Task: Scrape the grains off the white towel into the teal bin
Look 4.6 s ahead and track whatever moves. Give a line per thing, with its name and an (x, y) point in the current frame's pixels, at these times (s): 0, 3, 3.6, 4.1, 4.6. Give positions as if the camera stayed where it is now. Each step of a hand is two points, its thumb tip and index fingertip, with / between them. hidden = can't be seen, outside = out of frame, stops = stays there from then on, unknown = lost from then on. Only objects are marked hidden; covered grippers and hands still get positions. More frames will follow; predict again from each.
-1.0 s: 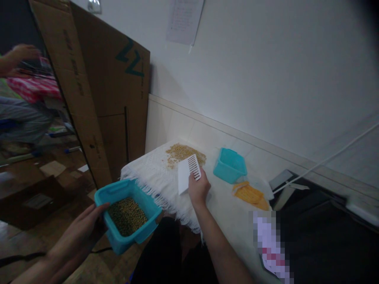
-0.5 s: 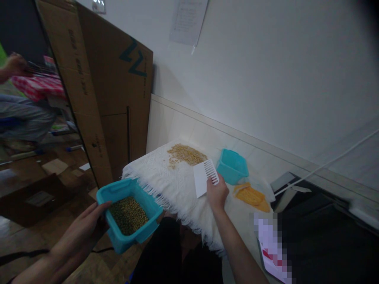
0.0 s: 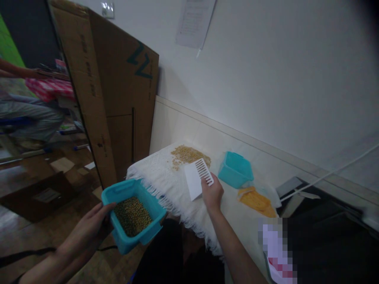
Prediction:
teal bin with green and yellow beans: (134, 215) (134, 225) stops
white slotted plastic scraper: (198, 177) (206, 184) (215, 179) (208, 174) (205, 172)
left hand: (119, 203)/(119, 201) (119, 217)/(120, 207) (119, 212)/(120, 209) (117, 211)/(119, 209) (119, 213)/(123, 208)
right hand: (205, 178)/(207, 173) (213, 183)/(214, 179) (221, 179)/(223, 174) (213, 174)/(214, 167) (211, 174)/(211, 167)

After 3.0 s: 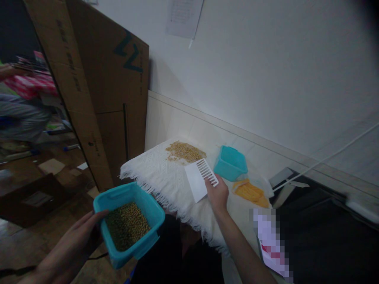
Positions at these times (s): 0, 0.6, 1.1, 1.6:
white slotted plastic scraper: (201, 179) (210, 174) (203, 169) (199, 167)
right hand: (208, 178)/(209, 174) (216, 173)/(218, 169) (208, 169)/(208, 162) (206, 169)/(206, 162)

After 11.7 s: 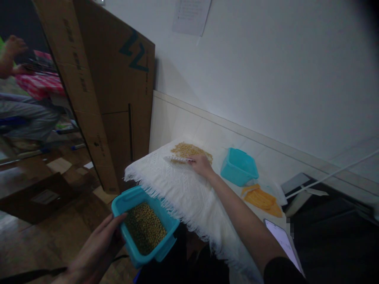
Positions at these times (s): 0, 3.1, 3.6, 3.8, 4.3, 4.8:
teal bin with green and yellow beans: hidden (151, 230) (157, 233) (157, 233) (163, 238) (163, 236)
white slotted plastic scraper: (179, 160) (183, 167) (185, 173) (207, 178) (208, 208) (212, 208)
small cluster of tan grains: (176, 163) (178, 184) stops
right hand: (189, 162)/(184, 160) (191, 174)/(189, 174) (198, 179)/(193, 175) (218, 183)/(217, 179) (225, 214)/(216, 209) (229, 216)/(218, 211)

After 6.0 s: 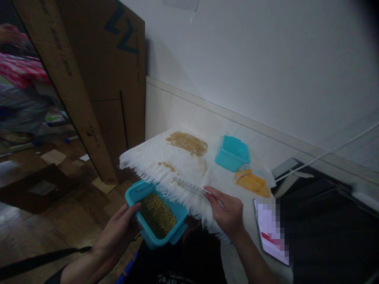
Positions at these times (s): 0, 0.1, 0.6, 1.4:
white slotted plastic scraper: (193, 188) (194, 189) (190, 190) (188, 174)
right hand: (209, 192)/(201, 190) (209, 193)/(201, 190) (207, 193)/(199, 191) (202, 179)/(195, 175)

